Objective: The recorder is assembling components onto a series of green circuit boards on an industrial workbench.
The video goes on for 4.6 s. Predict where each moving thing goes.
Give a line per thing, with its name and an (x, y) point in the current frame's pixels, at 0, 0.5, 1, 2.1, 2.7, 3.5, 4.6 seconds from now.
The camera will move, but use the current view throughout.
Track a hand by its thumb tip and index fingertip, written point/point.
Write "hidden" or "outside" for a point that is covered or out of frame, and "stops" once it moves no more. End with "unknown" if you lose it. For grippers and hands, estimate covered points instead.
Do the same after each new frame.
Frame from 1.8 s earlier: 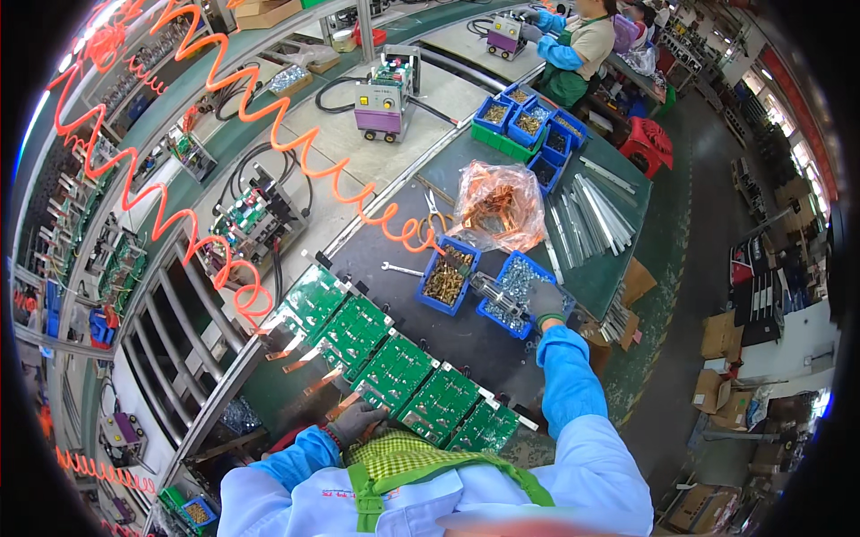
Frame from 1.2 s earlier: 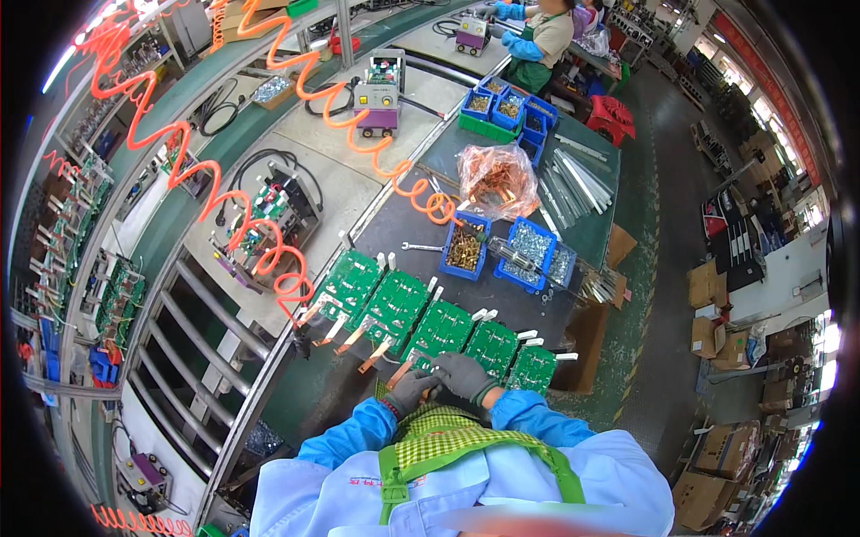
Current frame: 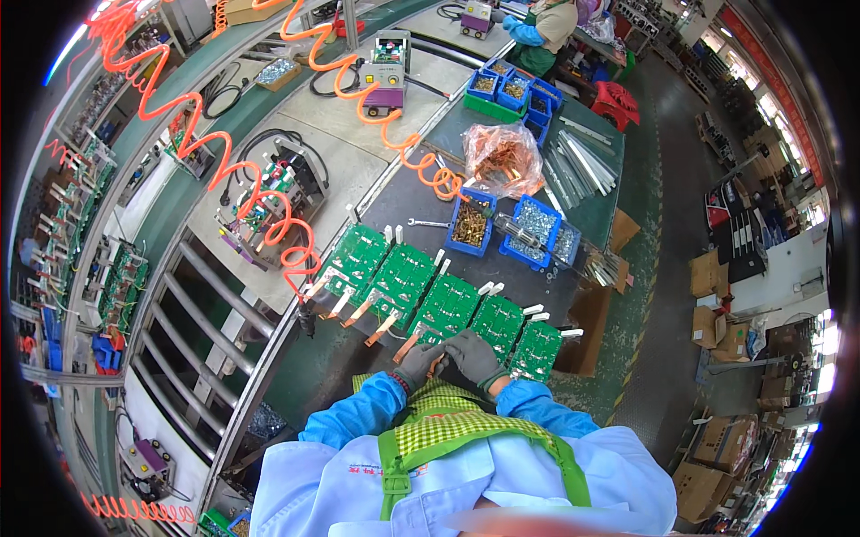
left hand: (443, 346)/(447, 353) (444, 349)/(448, 355) (444, 357)/(447, 357) (446, 352)/(450, 354) (443, 353)/(449, 357) (440, 364)/(448, 356) (419, 407)/(426, 415)
right hand: (449, 349)/(447, 345) (446, 343)/(446, 337) (448, 347)/(447, 341) (447, 347)/(449, 342) (449, 350)/(455, 339) (469, 356)/(471, 346) (478, 177)/(474, 165)

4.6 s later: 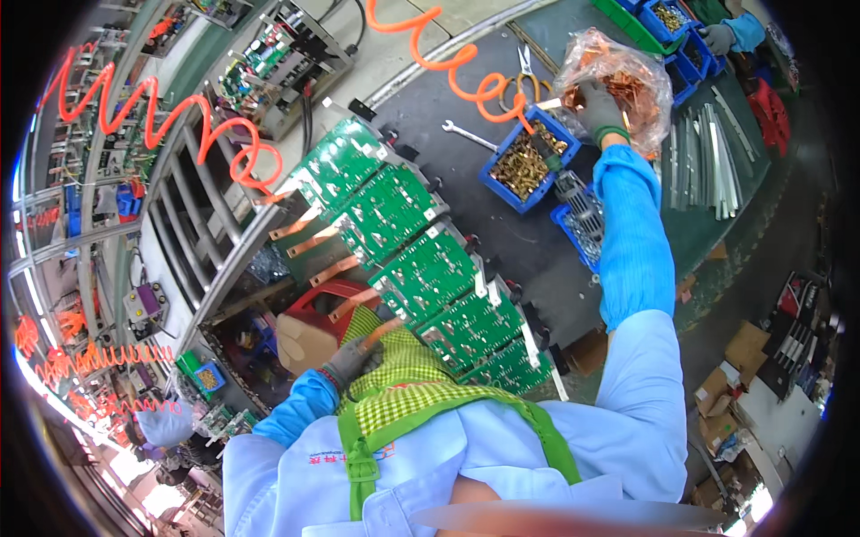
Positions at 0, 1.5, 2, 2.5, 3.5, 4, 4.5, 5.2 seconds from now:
bunch of copper strips: (575, 98) (572, 353) (514, 363) (507, 374) stops
flat copper strip: hidden hidden hidden hidden hidden (452, 371) (431, 339) (426, 334)
left hand: (376, 341)/(381, 350) (398, 322)/(400, 326) (432, 331)/(437, 332) (436, 306)/(442, 312) (435, 311)/(444, 314) (440, 309)/(446, 315) (430, 319)/(429, 338) (434, 328)/(432, 336)
right hand: (576, 100)/(577, 81) (574, 362)/(589, 344) (507, 384)/(508, 372) (511, 399)/(515, 386) (432, 371)/(437, 363) (441, 379)/(439, 369) (426, 346)/(417, 343) (529, 385)/(522, 363)

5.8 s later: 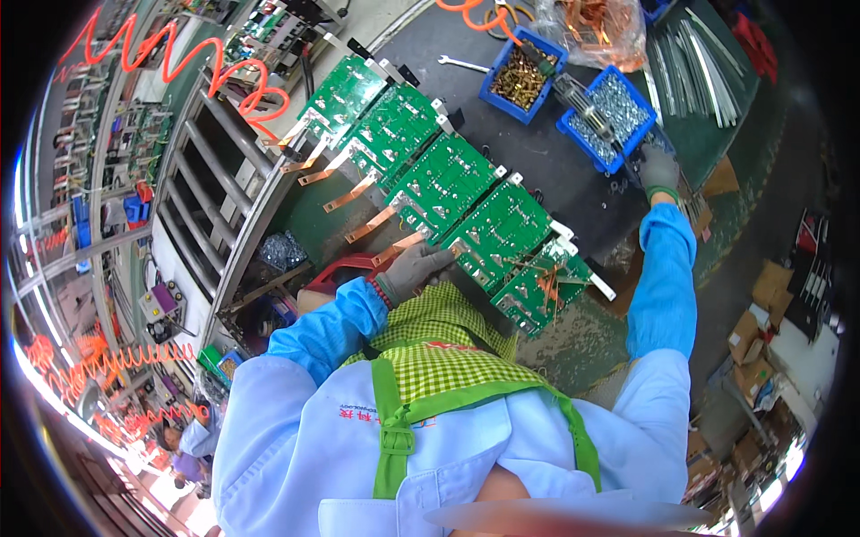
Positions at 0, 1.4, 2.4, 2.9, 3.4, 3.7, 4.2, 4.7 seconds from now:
flat copper strip: (450, 252) (454, 250) (455, 266) (466, 258) stops
left hand: (453, 252)/(449, 272) (451, 252)/(452, 267) (466, 250)/(468, 256) (467, 252)/(473, 257) (467, 242)/(468, 249) (466, 255)/(478, 251) (471, 250)/(475, 253) (470, 248)/(471, 250)
right hand: (648, 159)/(646, 153) (619, 117)/(617, 114) (468, 242)/(475, 234) (472, 244)/(478, 236) (473, 252)/(473, 239) (471, 256)/(471, 240) (466, 251)/(474, 241) (463, 233)/(481, 231)

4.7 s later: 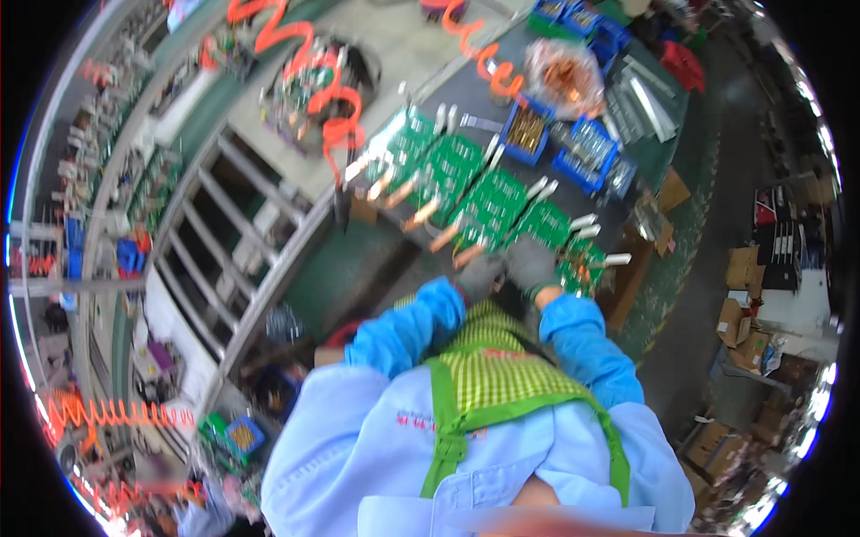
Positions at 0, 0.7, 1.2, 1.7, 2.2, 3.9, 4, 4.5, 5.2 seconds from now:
flat copper strip: hidden hidden hidden hidden (596, 276) (553, 288) (550, 294) (535, 297) (529, 285)
left hand: (514, 271)/(514, 273) (505, 275)/(509, 275) (500, 278)/(506, 273) (499, 320)/(506, 309) (527, 297)/(532, 299) (524, 277)/(527, 283) (526, 280)/(529, 285) (522, 279)/(532, 282) (535, 284)/(530, 293)
right hand: (513, 254)/(523, 254) (520, 263)/(523, 256) (515, 265)/(521, 257) (587, 266)/(596, 269) (606, 273)/(598, 278) (553, 314)/(556, 308) (551, 317)/(554, 311) (539, 318)/(543, 312) (574, 294)/(576, 283)

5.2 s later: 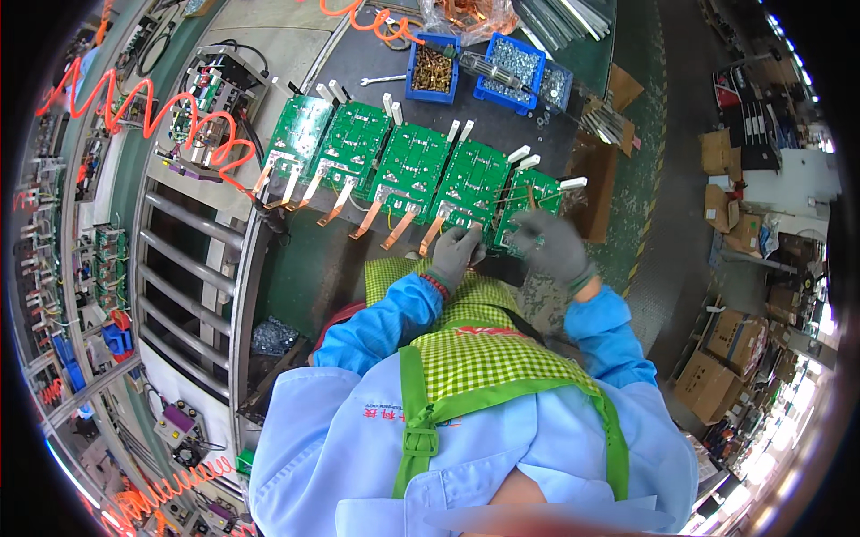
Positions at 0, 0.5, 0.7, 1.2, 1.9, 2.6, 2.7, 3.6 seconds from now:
left hand: (480, 231)/(479, 242) (469, 239)/(472, 254) (466, 241)/(471, 254) (468, 240)/(471, 250) (472, 236)/(475, 251) (475, 252)/(473, 252) (473, 245)/(475, 250) (482, 237)/(487, 241)
right hand: (523, 234)/(523, 220) (562, 98)/(559, 90) (556, 96)/(554, 92) (523, 76)/(520, 75) (521, 75)/(516, 75) (538, 75)/(539, 68) (547, 109)/(547, 101) (490, 233)/(484, 223)

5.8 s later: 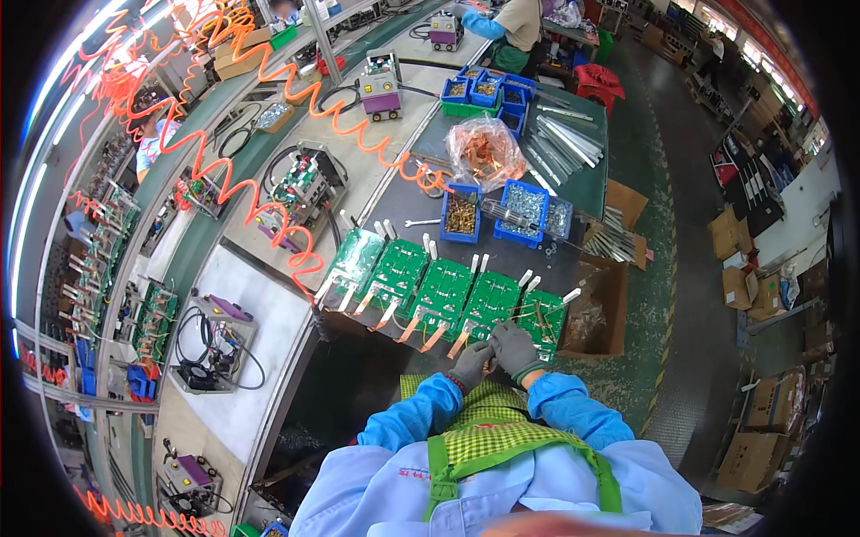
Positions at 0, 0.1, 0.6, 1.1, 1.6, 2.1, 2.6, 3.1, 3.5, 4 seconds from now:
flat copper strip: hidden hidden hidden hidden hidden hidden hidden (555, 328) (544, 227) hidden
left hand: (494, 352)/(497, 351) (492, 349)/(496, 347) (490, 348)/(495, 346) (493, 345)/(496, 347) (495, 349)/(499, 351) (494, 360)/(495, 360) (491, 350)/(495, 353) (501, 389)/(504, 379) (503, 376)/(507, 374) (507, 369)/(515, 367)
right hand: (493, 340)/(497, 334) (490, 341)/(496, 334) (485, 340)/(493, 331) (495, 339)/(499, 335) (490, 344)/(495, 335) (493, 346)/(499, 337) (506, 344)/(516, 343) (561, 340)/(568, 333) (551, 236)/(554, 237) (529, 211)/(529, 201)

